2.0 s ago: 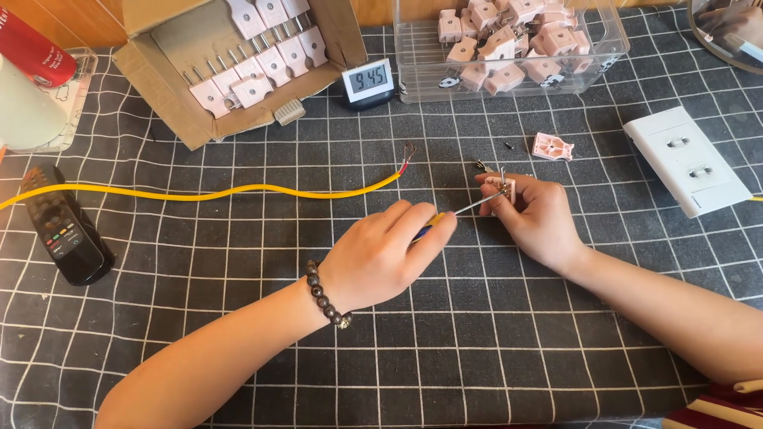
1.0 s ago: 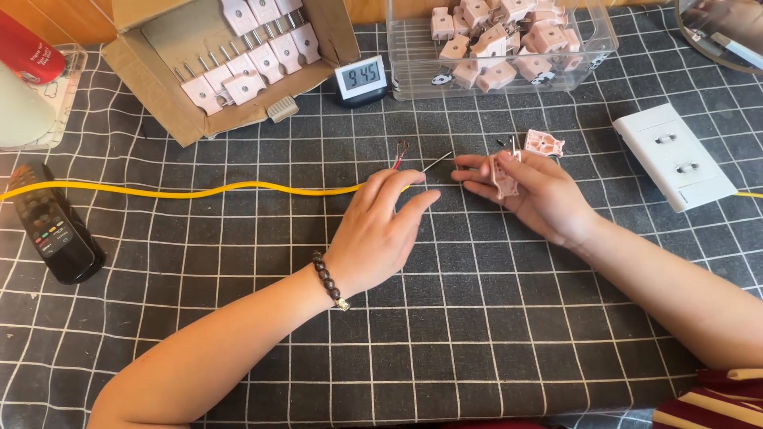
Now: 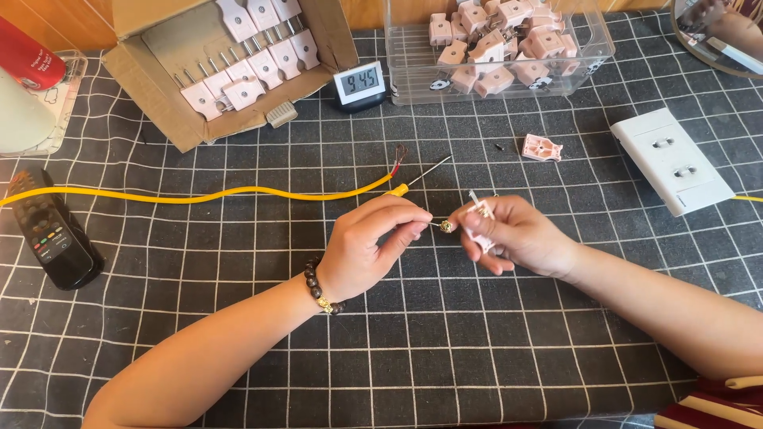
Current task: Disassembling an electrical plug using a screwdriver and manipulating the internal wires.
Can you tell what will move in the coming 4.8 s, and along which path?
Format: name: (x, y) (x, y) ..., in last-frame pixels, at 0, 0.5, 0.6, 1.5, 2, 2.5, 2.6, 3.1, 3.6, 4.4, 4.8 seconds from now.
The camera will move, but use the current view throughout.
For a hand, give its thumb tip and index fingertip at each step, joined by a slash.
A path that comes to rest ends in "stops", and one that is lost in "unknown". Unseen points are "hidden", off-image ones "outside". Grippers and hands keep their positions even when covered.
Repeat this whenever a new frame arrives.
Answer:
yellow and blue screwdriver: (407, 187) (407, 187) (407, 187) (404, 161) (417, 204) (430, 201) (429, 196) (434, 209) (422, 226) (427, 233) (422, 229)
pink plug body with prongs: (482, 226) (467, 258) (466, 260) (476, 206) (480, 206) (479, 227) (478, 227) (477, 226) (480, 205) stops
metal plug prong with brass terminal: (444, 225) (451, 252) (450, 251) (469, 198) (472, 197) (472, 217) (471, 216) (470, 215) (474, 196) stops
left hand: (422, 222)/(434, 215) (434, 242)/(444, 246) (434, 243)/(442, 246) (369, 175)/(386, 153) (410, 216)/(398, 200) (404, 210)/(428, 187) (404, 208)/(428, 184) (410, 222)/(436, 202) (416, 237)/(417, 229) (429, 254)/(446, 226) (436, 253)/(422, 212)
right hand: (471, 212)/(449, 232) (457, 243)/(449, 271) (453, 252)/(450, 276) (469, 208)/(451, 197) (474, 203)/(456, 201) (477, 224)/(451, 225) (477, 224)/(452, 226) (475, 222)/(449, 222) (474, 207)/(458, 194) stops

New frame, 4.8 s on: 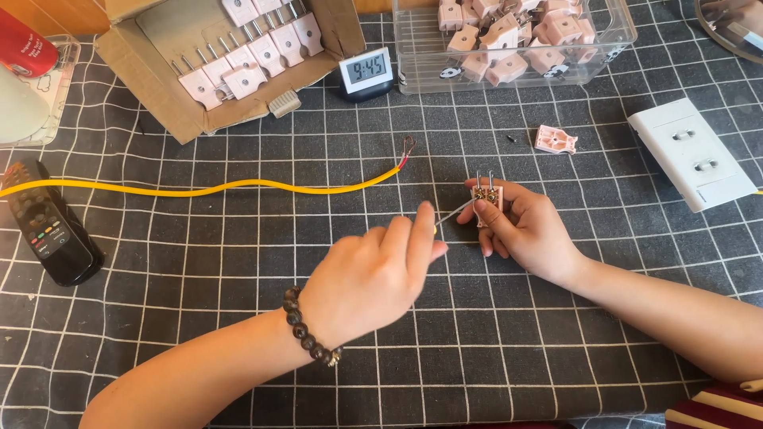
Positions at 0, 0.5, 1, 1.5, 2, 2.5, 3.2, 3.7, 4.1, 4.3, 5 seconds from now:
yellow and blue screwdriver: (434, 228) (447, 229) (444, 217) (423, 192) (407, 182) stops
pink plug body with prongs: (488, 201) (486, 202) (492, 195) (580, 125) (572, 131) (498, 228) (473, 226) (468, 234) (529, 151) (522, 145) (521, 171)
pink plug cover: (556, 139) (556, 139) (556, 139) (554, 138) (536, 128) (480, 239) (464, 243) (465, 238) (526, 155) (521, 148) (520, 175)
metal plug prong with brass terminal: (479, 192) (477, 192) (484, 185) (485, 194) (486, 203) (488, 213) hidden hidden hidden hidden hidden
left hand: (447, 251)/(433, 209) (441, 250)/(441, 245) (434, 229)/(444, 225) (399, 213)/(419, 202) (426, 216)/(442, 193) (455, 264)/(481, 249) (462, 267)/(467, 243) (464, 258)/(467, 234) (448, 244)/(455, 214) (439, 240)/(438, 209) (438, 247)/(459, 220)
right hand: (479, 203)/(464, 190) (477, 202)/(463, 192) (483, 194)/(467, 188) (569, 119)/(555, 125) (561, 124)/(549, 139) (499, 218)/(473, 236) (479, 224)/(448, 210) (473, 247)/(445, 216) (510, 164)/(503, 155) (512, 150)/(512, 144) (523, 167)/(499, 168)

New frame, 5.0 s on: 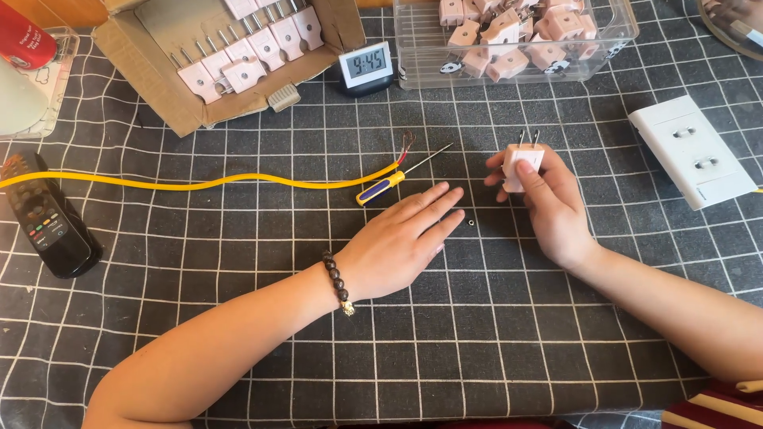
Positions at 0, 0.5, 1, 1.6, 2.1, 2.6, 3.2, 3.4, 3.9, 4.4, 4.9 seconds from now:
yellow and blue screwdriver: (403, 175) (403, 175) (403, 175) (403, 175) (403, 175) (403, 175) (403, 175) (403, 175) (403, 175) (410, 178) (373, 215)
pink plug body with prongs: (521, 166) (498, 179) (472, 197) (454, 219) (444, 210) (444, 213) (455, 230) (459, 240) (456, 232) (498, 193) (493, 184)
pink plug cover: (520, 169) (497, 183) (472, 200) (452, 221) (443, 212) (442, 215) (455, 234) (458, 244) (455, 237) (496, 195) (493, 185)
small black screw: hidden hidden (454, 223) (452, 225) hidden hidden (458, 236) (464, 230) (481, 213) (497, 198) (493, 185)
left hand: (437, 242)/(459, 215) (433, 233)/(443, 223) (436, 228)/(442, 223) (451, 230)/(444, 205) (452, 219)/(454, 209) (450, 222)/(448, 211) (460, 244)/(457, 217) (463, 254)/(463, 221) (458, 248)/(455, 216) (394, 204)/(401, 175) (368, 137)/(386, 132)
right hand: (523, 162)/(499, 163) (490, 179)/(481, 174) (469, 216)/(460, 194) (453, 244)/(452, 218) (460, 236)/(455, 197) (487, 231)/(476, 225) (467, 228)/(459, 236) (467, 228)/(459, 236) (467, 252)/(458, 233) (491, 212)/(490, 200) (498, 196)/(491, 186)

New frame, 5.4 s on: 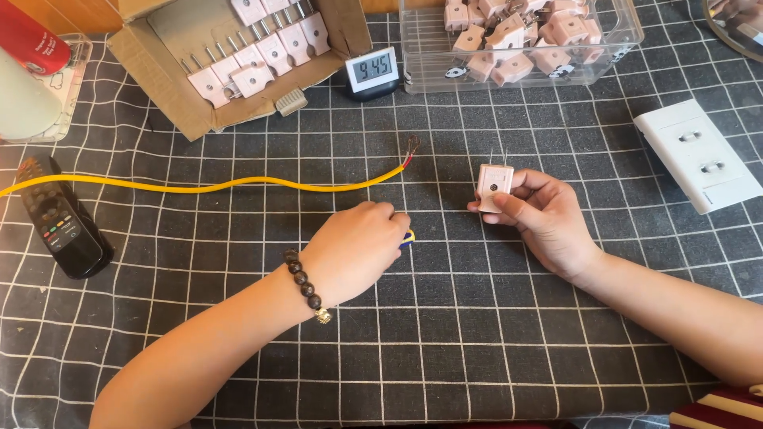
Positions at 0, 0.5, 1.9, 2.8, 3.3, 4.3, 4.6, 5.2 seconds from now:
yellow and blue screwdriver: (407, 237) (436, 211) (429, 212) (435, 220) (436, 220) (431, 219) (436, 218) (441, 211)
left hand: (396, 251)/(396, 232) (433, 234)/(401, 210) (423, 210)/(409, 215) (444, 238)/(437, 211) (444, 242)/(442, 210) (445, 245)/(431, 196) (447, 240)/(444, 204) (424, 227)/(435, 210)
right hand: (498, 199)/(491, 188) (492, 205)/(489, 193) (489, 212)/(491, 200) (486, 209)/(491, 194) (484, 210)/(490, 195) (485, 207)/(487, 194) (483, 208)/(488, 196) (478, 202)/(485, 194)

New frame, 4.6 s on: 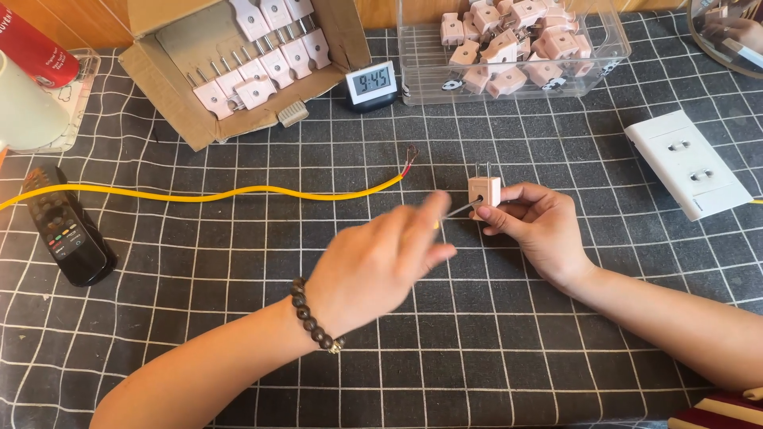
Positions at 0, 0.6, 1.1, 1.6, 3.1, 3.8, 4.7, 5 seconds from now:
yellow and blue screwdriver: (438, 222) (442, 215) (433, 207) (444, 230) (443, 224) (445, 237) (448, 238) (443, 232)
pink plug body with prongs: (484, 194) (486, 194) (503, 183) (512, 178) (526, 168) (524, 184) (520, 193) (491, 202)
pink plug cover: (480, 197) (483, 196) (501, 186) (511, 182) (524, 172) (519, 191) (513, 199) (484, 205)
small black screw: (479, 199) (481, 198) (501, 187) (511, 183) (523, 174) hidden hidden hidden
left hand: (448, 244)/(445, 209) (426, 232)/(436, 215) (421, 224)/(426, 203) (426, 224)/(438, 256) (432, 222)/(452, 256) (438, 233)/(456, 257) (438, 234)/(464, 252) (418, 241)/(438, 222)
right hand: (483, 214)/(487, 203) (478, 208)/(484, 200) (488, 199)/(492, 184) (497, 195)/(502, 177) (509, 188)/(519, 170) (512, 206)/(536, 185) (506, 208)/(530, 198) (491, 216)/(501, 206)

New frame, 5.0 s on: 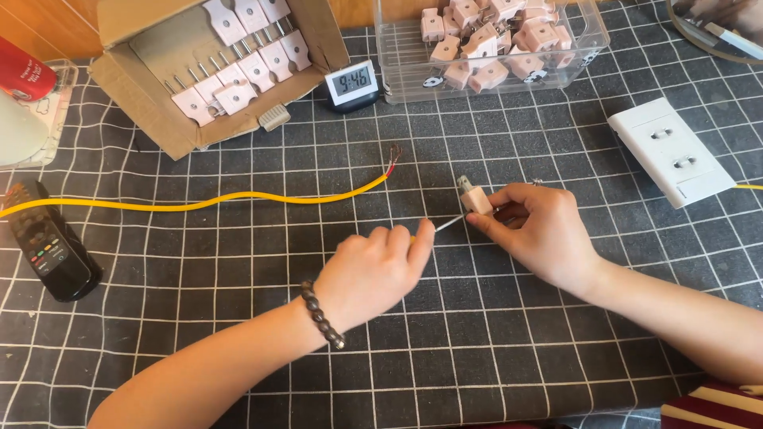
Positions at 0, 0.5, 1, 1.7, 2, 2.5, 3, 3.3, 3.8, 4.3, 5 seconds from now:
yellow and blue screwdriver: (429, 235) (430, 211) (435, 226) (439, 225) (429, 245) (428, 236) (422, 214) (431, 236) (436, 253) (428, 227) (402, 215)
pink plug body with prongs: (477, 203) (508, 166) (513, 171) (486, 193) (510, 188) (482, 206) (515, 161) (506, 176) (518, 194) (482, 207) (468, 228)
pink plug cover: (470, 206) (506, 169) (511, 176) (482, 195) (503, 194) (475, 210) (513, 164) (504, 179) (512, 200) (477, 211) (465, 231)
small black screw: hidden (505, 172) (511, 179) (482, 197) (489, 190) (500, 179) (512, 167) (503, 183) (489, 199) (476, 214) hidden
left hand: (404, 245)/(425, 225) (417, 235)/(423, 204) (412, 231)/(441, 239) (419, 236)/(438, 222) (426, 240)/(456, 248) (416, 241)/(429, 225) (425, 228)/(433, 209) (426, 241)/(445, 255) (428, 248)/(449, 277) (415, 234)/(425, 221) (449, 268)/(446, 226)
right hand: (477, 217)/(488, 205) (494, 183)/(507, 174) (500, 190)/(513, 180) (480, 209)/(491, 204) (499, 196)/(528, 187) (478, 225)/(487, 215) (496, 179)/(510, 168) (487, 197)/(502, 184) (499, 211)/(521, 196) (479, 224)/(492, 214) (463, 250)/(459, 221)

